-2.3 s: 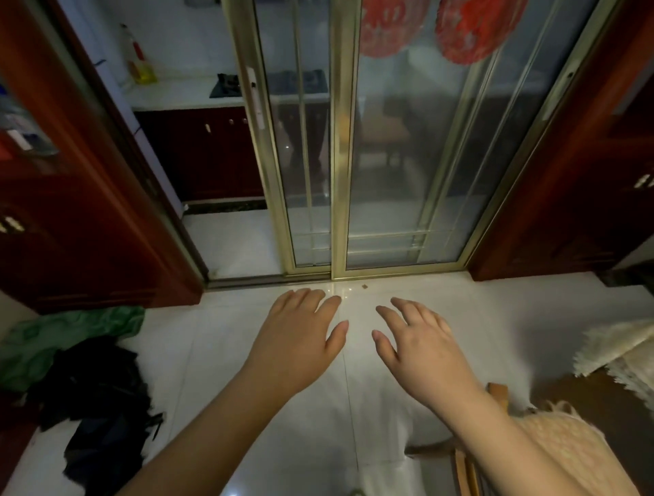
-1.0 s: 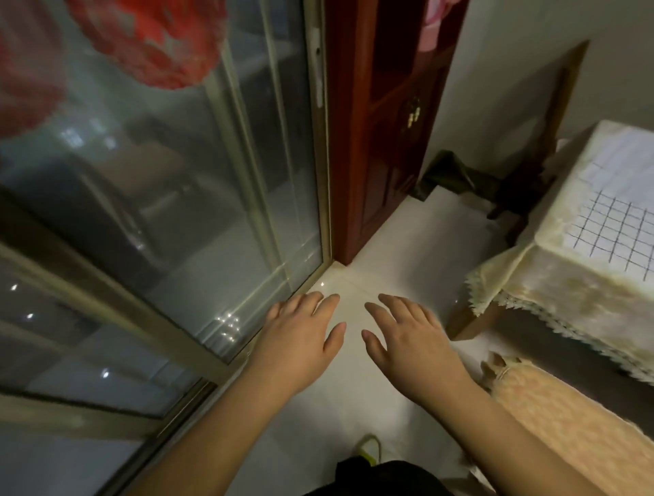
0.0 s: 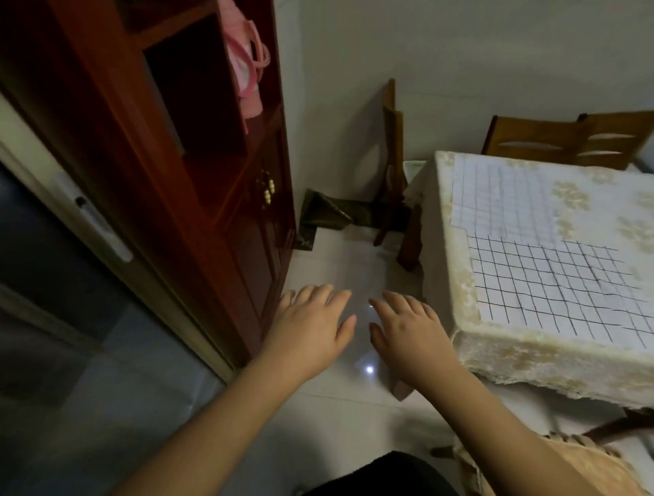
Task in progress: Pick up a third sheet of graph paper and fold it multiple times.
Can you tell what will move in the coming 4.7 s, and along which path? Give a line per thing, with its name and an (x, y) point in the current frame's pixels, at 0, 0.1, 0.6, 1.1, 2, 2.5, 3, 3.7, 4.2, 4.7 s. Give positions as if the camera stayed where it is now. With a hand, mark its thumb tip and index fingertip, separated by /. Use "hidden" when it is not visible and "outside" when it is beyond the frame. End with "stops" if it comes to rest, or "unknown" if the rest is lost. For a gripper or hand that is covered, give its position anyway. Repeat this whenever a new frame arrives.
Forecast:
white grid-patterned sheet: (503, 199) (503, 199) (503, 199) (503, 199) (503, 199) (495, 195) (499, 196) (512, 216) stops
left hand: (354, 315)/(348, 287) (365, 290)/(360, 268) (437, 211)/(432, 205) (445, 177)/(450, 171) (481, 157)/(472, 167) (480, 191)/(482, 183) (479, 187)/(493, 181) (499, 198)/(528, 202) (505, 208)/(521, 208) (527, 204)/(539, 211)
right hand: (374, 328)/(377, 315) (383, 310)/(386, 305) (451, 239)/(453, 236) (453, 187)/(458, 181) (489, 172)/(495, 172) (501, 193)/(512, 191) (511, 195)/(525, 206) (497, 216)/(512, 232) (513, 221)/(530, 227) (546, 211)/(561, 217)

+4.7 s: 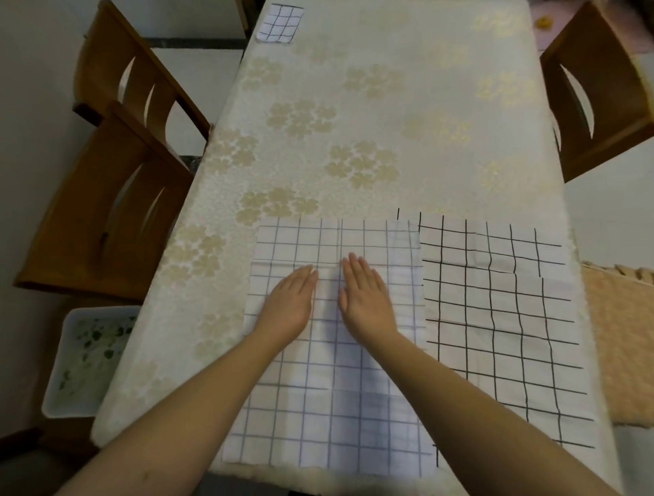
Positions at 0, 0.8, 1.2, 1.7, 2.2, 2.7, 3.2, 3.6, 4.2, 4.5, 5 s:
white grid-patterned sheet: (335, 329) (334, 326) (334, 326) (334, 328) (323, 342) (314, 340) (336, 308) (340, 297) (340, 299) (338, 299) (329, 308)
left hand: (306, 295)/(312, 275) (299, 291)/(289, 252) (303, 423)/(308, 385) (292, 438)/(298, 407) (286, 403)/(282, 402) (226, 435)/(253, 353) (253, 280)/(257, 280) (269, 262)/(265, 266) (260, 303)/(246, 282) (252, 329)/(242, 310) (236, 339)/(235, 326)
right hand: (344, 287)/(348, 261) (384, 277)/(398, 249) (337, 414)/(342, 374) (332, 444)/(334, 417) (337, 458)/(339, 402) (377, 379)/(376, 366) (397, 298)/(406, 290) (411, 287)/(414, 296) (414, 316)/(429, 309) (416, 335)/(434, 333) (430, 359)/(438, 361)

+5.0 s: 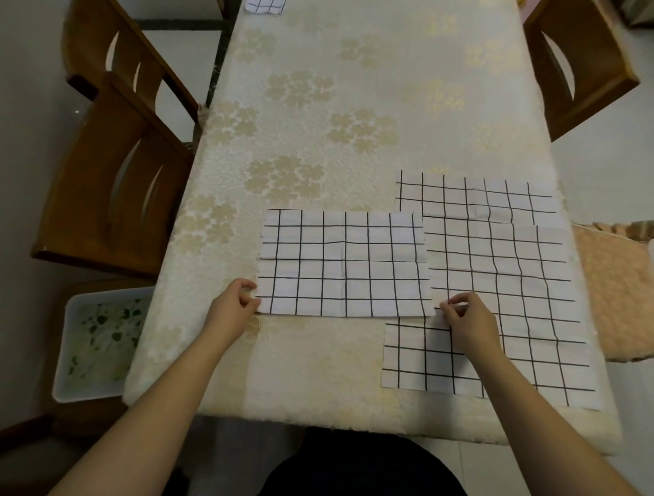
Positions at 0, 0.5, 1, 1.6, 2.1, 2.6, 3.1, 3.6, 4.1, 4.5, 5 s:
left hand: (258, 297)/(255, 286) (259, 291)/(253, 283) (266, 297)/(262, 288) (327, 296)/(317, 262) (304, 297)/(288, 264) (314, 289)/(310, 256) (311, 298)/(297, 256) (312, 297)/(297, 256) (313, 295)/(298, 255) (329, 300)/(324, 264) (338, 312)/(333, 277)
right hand: (441, 301)/(449, 303) (431, 305)/(440, 300) (435, 309)/(443, 304) (337, 290)/(347, 260) (388, 275)/(399, 246) (336, 271)/(339, 243) (373, 253)/(385, 225) (380, 295)/(394, 265) (414, 297)/(432, 271) (423, 299)/(444, 294) (423, 299)/(427, 300)

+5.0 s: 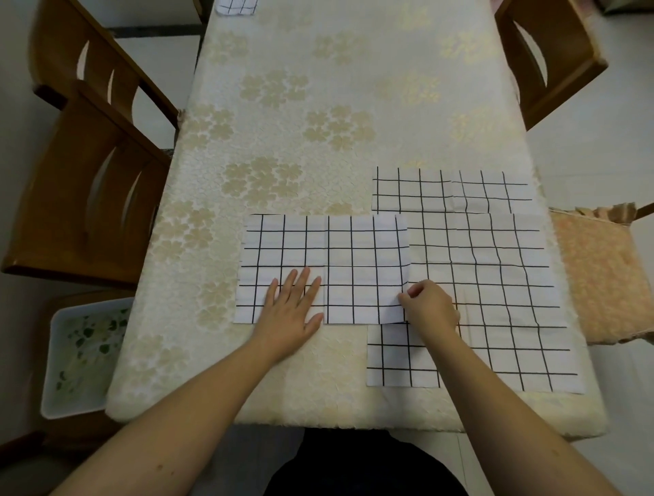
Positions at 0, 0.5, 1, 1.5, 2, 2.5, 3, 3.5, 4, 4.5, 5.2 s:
white grid-patterned sheet: (325, 268) (307, 265) (291, 262) (274, 270) (277, 271) (275, 270) (282, 318) (283, 313) (282, 304) (304, 287) (306, 289)
left hand: (320, 311)/(314, 276) (320, 309)/(315, 274) (252, 241)/(286, 256) (251, 254)/(251, 248) (241, 261)/(234, 260) (240, 254)/(227, 242) (299, 265)/(310, 259) (276, 259)/(275, 260) (268, 251)/(267, 252) (262, 231)/(263, 221) (292, 293)/(283, 258)
right hand: (404, 293)/(408, 294) (366, 268)/(363, 270) (290, 268)/(287, 275) (287, 285)/(283, 277) (316, 272)/(327, 262) (310, 263)/(319, 262) (297, 289)/(305, 290) (350, 280)/(356, 280) (331, 279)/(339, 275) (348, 246)/(356, 229) (310, 281)/(326, 248)

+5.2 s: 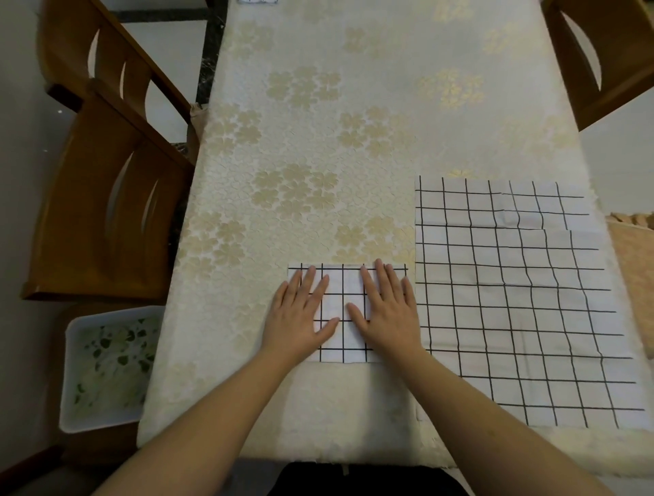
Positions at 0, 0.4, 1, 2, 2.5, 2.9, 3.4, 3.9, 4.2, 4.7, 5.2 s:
white grid-patterned sheet: (345, 312) (345, 312) (345, 312) (342, 314) (344, 312) (344, 312) (346, 313) (343, 318) (336, 306) (333, 311) (333, 316)
left hand: (332, 316)/(320, 277) (327, 321)/(312, 271) (342, 304)/(339, 270) (317, 315)/(311, 257) (316, 316)/(311, 257) (318, 298)/(313, 256) (368, 268)/(362, 260) (350, 266)/(342, 265) (306, 264)/(299, 266) (301, 294)/(299, 264) (300, 296)/(297, 288)
right hand: (352, 303)/(368, 267) (373, 298)/(395, 262) (350, 297)/(361, 267) (352, 298)/(369, 266) (348, 325)/(369, 289) (385, 311)/(400, 286) (392, 303)/(412, 287) (399, 295)/(415, 279) (402, 290)/(412, 279) (383, 311)/(389, 294) (378, 323)/(378, 318)

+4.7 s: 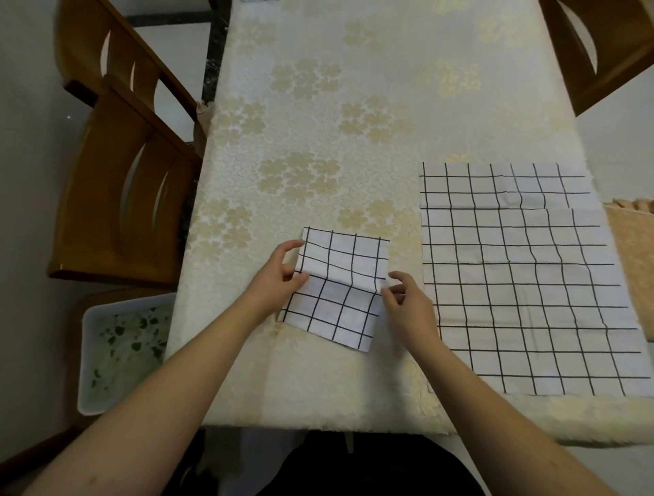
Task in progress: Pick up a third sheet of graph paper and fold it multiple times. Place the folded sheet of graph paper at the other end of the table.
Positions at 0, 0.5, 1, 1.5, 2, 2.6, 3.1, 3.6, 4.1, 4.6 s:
white grid-patterned sheet: (336, 287) (336, 292) (358, 303) (361, 300) (362, 298) (359, 304) (360, 301) (374, 307) (384, 338) (459, 451)
left hand: (306, 271)/(304, 243) (305, 273)/(302, 265) (317, 271)/(317, 269) (326, 286)/(320, 268) (326, 285)/(316, 269) (324, 291)/(322, 282) (317, 286)/(320, 283) (327, 293)/(334, 286) (336, 312)/(330, 299) (394, 406)/(407, 381)
right hand: (384, 287)/(390, 273) (380, 299)/(380, 295) (406, 277)/(409, 276) (349, 291)/(355, 262) (360, 294)/(376, 262) (372, 275)/(378, 271) (391, 288)/(410, 298) (412, 296)/(410, 298) (432, 347)/(429, 340) outside/(541, 466)

